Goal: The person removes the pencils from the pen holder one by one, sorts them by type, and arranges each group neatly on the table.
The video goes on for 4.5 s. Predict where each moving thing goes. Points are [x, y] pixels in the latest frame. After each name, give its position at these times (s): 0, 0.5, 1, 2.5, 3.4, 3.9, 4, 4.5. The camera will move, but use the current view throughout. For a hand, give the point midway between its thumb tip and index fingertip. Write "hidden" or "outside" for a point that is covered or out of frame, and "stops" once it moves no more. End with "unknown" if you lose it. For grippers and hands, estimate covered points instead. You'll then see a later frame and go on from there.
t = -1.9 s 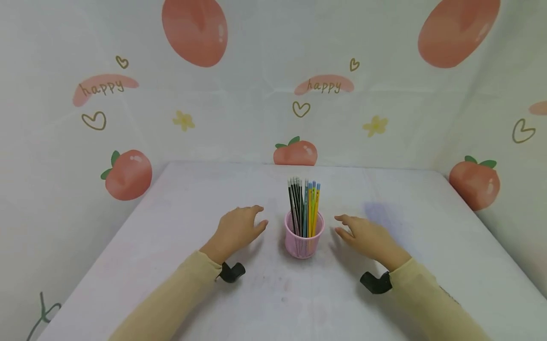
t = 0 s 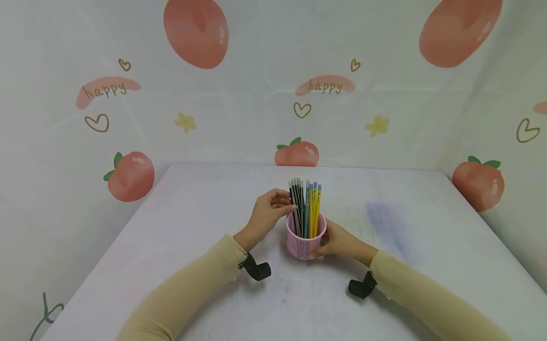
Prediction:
black striped pencil: [294, 212] [294, 212] [275, 175] [268, 234] stops
left hand: [291, 204] [292, 202] [268, 160] [269, 214] [270, 214] [271, 198] [272, 190] [287, 189]

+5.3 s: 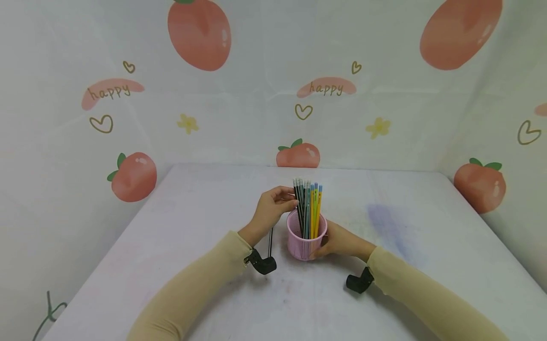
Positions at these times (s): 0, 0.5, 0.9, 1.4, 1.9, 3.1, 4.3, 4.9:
black striped pencil: [298, 210] [293, 201] [276, 173] [261, 193] [260, 228] [262, 236] stops
left hand: [295, 199] [288, 184] [267, 152] [254, 165] [258, 201] [263, 214] [292, 190] [304, 199]

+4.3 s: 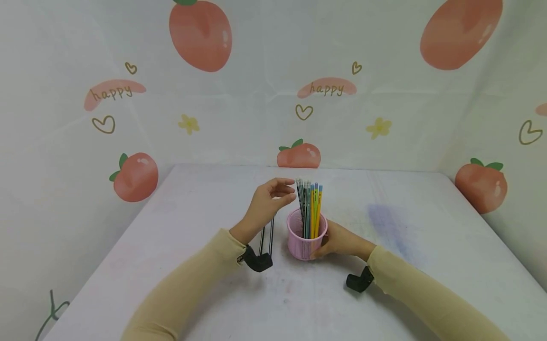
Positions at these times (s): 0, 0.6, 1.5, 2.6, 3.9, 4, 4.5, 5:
black striped pencil: hidden hidden [309, 210] [298, 185] [252, 225] [252, 228] [251, 235] [252, 236]
left hand: [292, 189] [304, 199] [316, 210] [294, 172] [251, 207] [252, 211] [252, 218] [253, 219]

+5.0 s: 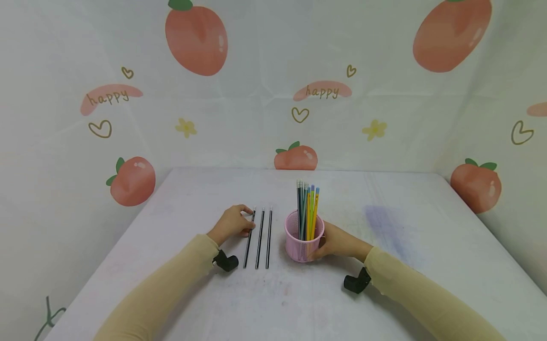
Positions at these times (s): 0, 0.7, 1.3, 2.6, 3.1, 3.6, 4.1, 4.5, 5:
black striped pencil: hidden hidden [299, 211] [299, 211] [299, 211] [284, 188] [254, 172] [245, 197] [239, 231]
left hand: [250, 221] [250, 221] [249, 220] [296, 200] [297, 201] [278, 173] [246, 156] [239, 174] [238, 206]

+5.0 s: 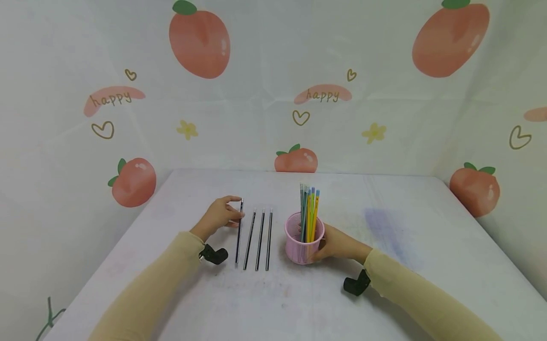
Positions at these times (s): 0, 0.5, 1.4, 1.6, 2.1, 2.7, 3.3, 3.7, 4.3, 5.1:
black striped pencil: hidden hidden hidden hidden hidden hidden [305, 213] [303, 213] [303, 213] [287, 188]
left hand: [239, 207] [240, 217] [241, 219] [241, 218] [258, 188] [296, 196] [305, 204] [300, 199] [302, 206] [281, 172]

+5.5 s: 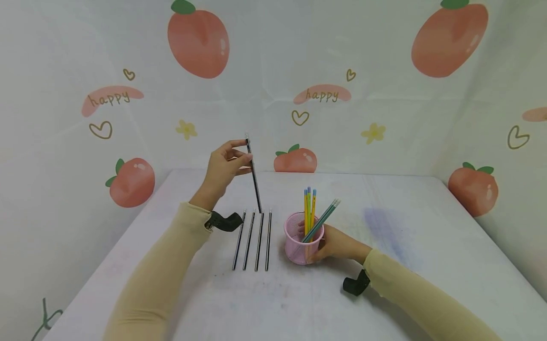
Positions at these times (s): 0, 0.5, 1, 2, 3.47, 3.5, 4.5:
black striped pencil: [254, 174] [235, 205] [232, 236] [232, 240] hidden hidden [235, 230]
left hand: [247, 150] [234, 183] [234, 215] [233, 221] [277, 190] [281, 191] [321, 227]

